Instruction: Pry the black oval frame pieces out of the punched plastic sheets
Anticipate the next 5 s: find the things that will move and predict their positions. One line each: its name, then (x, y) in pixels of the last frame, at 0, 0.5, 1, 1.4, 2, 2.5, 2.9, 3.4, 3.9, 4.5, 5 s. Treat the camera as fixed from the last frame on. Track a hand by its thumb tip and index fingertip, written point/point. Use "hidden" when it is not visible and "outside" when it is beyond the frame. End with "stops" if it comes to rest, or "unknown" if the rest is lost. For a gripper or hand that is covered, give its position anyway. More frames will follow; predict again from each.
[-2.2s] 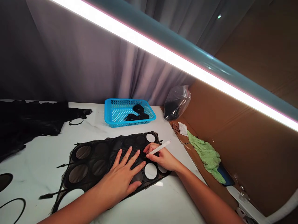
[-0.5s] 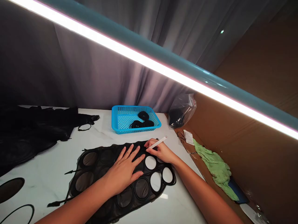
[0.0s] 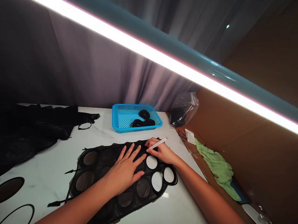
white craft knife: (157, 144) (171, 134) (152, 145) (144, 148) (144, 153) (163, 148) (150, 165) (150, 166) (177, 145) (160, 191) (159, 195)
black punched plastic sheet: (122, 177) (123, 178) (120, 181) (119, 182) (120, 181) (121, 180) (120, 180) (121, 180) (122, 179) (122, 177) (122, 176)
stack of black oval pieces: (160, 137) (158, 136) hidden hidden hidden (147, 150) (151, 148) (157, 146) (162, 144) hidden hidden
left hand: (143, 172)/(146, 155) (142, 174)/(146, 157) (133, 177)/(136, 159) (131, 181)/(135, 161) (131, 181)/(135, 161) (130, 184)/(136, 165) (129, 201)/(139, 180) (128, 200)/(139, 179) (129, 201)/(139, 180) outside/(144, 207) outside/(145, 207)
right hand: (148, 150)/(150, 153) (162, 133)/(161, 136) (144, 144)/(143, 145) (134, 155)/(138, 157) (132, 158)/(133, 161) (153, 147)/(153, 151) (139, 172)/(143, 176) (138, 174)/(143, 178) (164, 144)/(163, 148) (145, 198)/(147, 205) (144, 203)/(146, 211)

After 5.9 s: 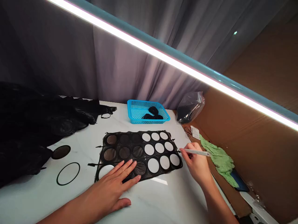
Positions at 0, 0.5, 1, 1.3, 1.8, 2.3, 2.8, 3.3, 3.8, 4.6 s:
white craft knife: (196, 152) (155, 169) (152, 184) (155, 143) (148, 148) (160, 136) (160, 129) (144, 135) (145, 135) (154, 125)
stack of black oval pieces: hidden hidden hidden hidden hidden (148, 136) (150, 134) hidden hidden (140, 127)
left hand: (129, 201)/(141, 178) (129, 204)/(142, 180) (127, 202)/(141, 181) (130, 195)/(140, 169) (129, 180)/(137, 161) (129, 181)/(137, 162) (130, 170)/(139, 156) (126, 177)/(135, 166) (129, 160)/(136, 145) (126, 160)/(130, 145)
right hand: (181, 148)/(184, 157) (143, 175)/(147, 179) (146, 172)/(145, 171) (148, 144)/(148, 148) (138, 154)/(142, 157) (150, 138)/(149, 141) (156, 129)/(157, 133) (137, 139)/(137, 142) (136, 140)/(138, 141) (146, 126)/(147, 130)

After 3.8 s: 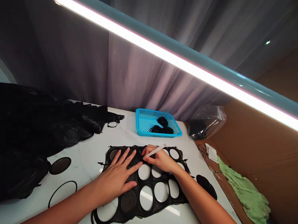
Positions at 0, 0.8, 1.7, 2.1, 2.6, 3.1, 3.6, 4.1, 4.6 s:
white craft knife: (154, 152) (166, 141) (139, 153) (156, 140) (127, 154) (124, 157) (149, 143) (126, 177) (124, 179)
black punched plastic sheet: (146, 177) (143, 179) (143, 179) (143, 179) (145, 182) (143, 181) (141, 183) (143, 182) (144, 182)
stack of black oval pieces: hidden (149, 142) (146, 140) (144, 139) (142, 139) (140, 138) (138, 137) hidden hidden
left hand: (135, 182)/(144, 163) (131, 182)/(137, 162) (122, 188)/(128, 167) (121, 188)/(128, 167) (105, 191)/(112, 168) (105, 190)/(112, 168) (105, 187)/(110, 169) (92, 220)/(106, 194) (88, 222)/(105, 193)
right hand: (144, 158)/(146, 159) (156, 141)/(157, 146) (129, 162)/(133, 164) (148, 142)/(146, 145) (116, 158)/(116, 162) (112, 163)/(113, 166) (142, 139)/(141, 142) (109, 186)/(110, 192) (109, 188)/(112, 194)

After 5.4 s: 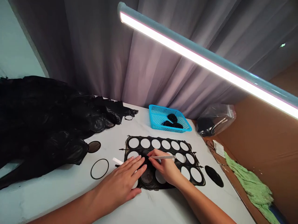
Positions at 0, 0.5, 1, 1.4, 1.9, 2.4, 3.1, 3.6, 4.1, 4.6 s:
white craft knife: (162, 157) (161, 154) (160, 155) (157, 163) (186, 152) (165, 179) (160, 194) (249, 174) (257, 182) (220, 175)
black punched plastic sheet: (162, 161) (163, 160) (163, 160) (163, 160) (162, 160) (164, 161) (163, 161) (163, 159) (161, 156) (160, 154)
stack of black oval pieces: hidden hidden hidden hidden (165, 150) hidden hidden (214, 163) (229, 174) (230, 174)
left hand: (139, 187)/(148, 168) (134, 198)/(147, 178) (135, 196)/(149, 179) (135, 196)/(149, 179) (133, 202)/(150, 186) (131, 206)/(150, 191) (131, 204)/(150, 191) (128, 202)/(143, 186) unknown
right hand: (150, 158)/(152, 163) (149, 160)/(152, 164) (149, 160)/(152, 164) (148, 163)/(147, 166) (171, 149)/(170, 153) (153, 182)/(158, 189) (149, 188)/(150, 192) (219, 161)/(223, 170) (233, 167)/(229, 171) (205, 173)/(207, 179)

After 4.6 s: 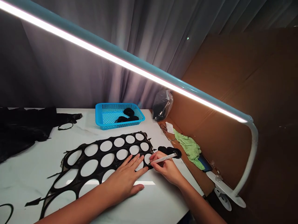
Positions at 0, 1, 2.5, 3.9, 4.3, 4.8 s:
white craft knife: (163, 159) (168, 138) (165, 126) (160, 129) (150, 133) (154, 134)
bunch of thin black oval rings: hidden (163, 139) (157, 126) (148, 132) (140, 138) (140, 138)
left hand: (141, 185)/(150, 168) (141, 186)/(150, 168) (140, 184)/(149, 166) (135, 153)/(139, 148) (136, 155)/(141, 147) (134, 141)/(136, 138)
right hand: (152, 162)/(155, 167) (165, 143)/(164, 146) (159, 127)/(160, 131) (154, 128)/(156, 129) (141, 139)/(144, 140) (150, 138)/(153, 141)

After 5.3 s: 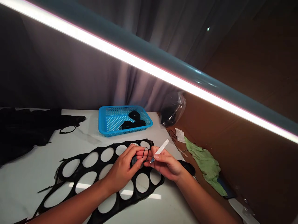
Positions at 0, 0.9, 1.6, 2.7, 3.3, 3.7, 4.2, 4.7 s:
white craft knife: (160, 150) (156, 145) (151, 154) (162, 154) (163, 194) (159, 199) (152, 166) (150, 179)
black punched plastic sheet: (107, 173) (107, 174) (107, 175) (106, 179) stops
bunch of thin black oval rings: (145, 154) (145, 147) (143, 147) (148, 160) (145, 185) (145, 181) (138, 166) (137, 165)
left hand: (142, 157)/(146, 152) (142, 173)/(147, 159) (143, 172)/(148, 159) (128, 205)/(138, 189) (129, 220)/(143, 200) (129, 220)/(141, 201) (135, 213)/(141, 186) (133, 215)/(140, 188)
right hand: (154, 156)/(157, 158) (146, 149)/(147, 151) (148, 147)/(150, 150) (155, 155)/(157, 155) (145, 195)/(148, 202) (153, 184)/(151, 189) (139, 171)/(144, 175) (139, 177)/(139, 181)

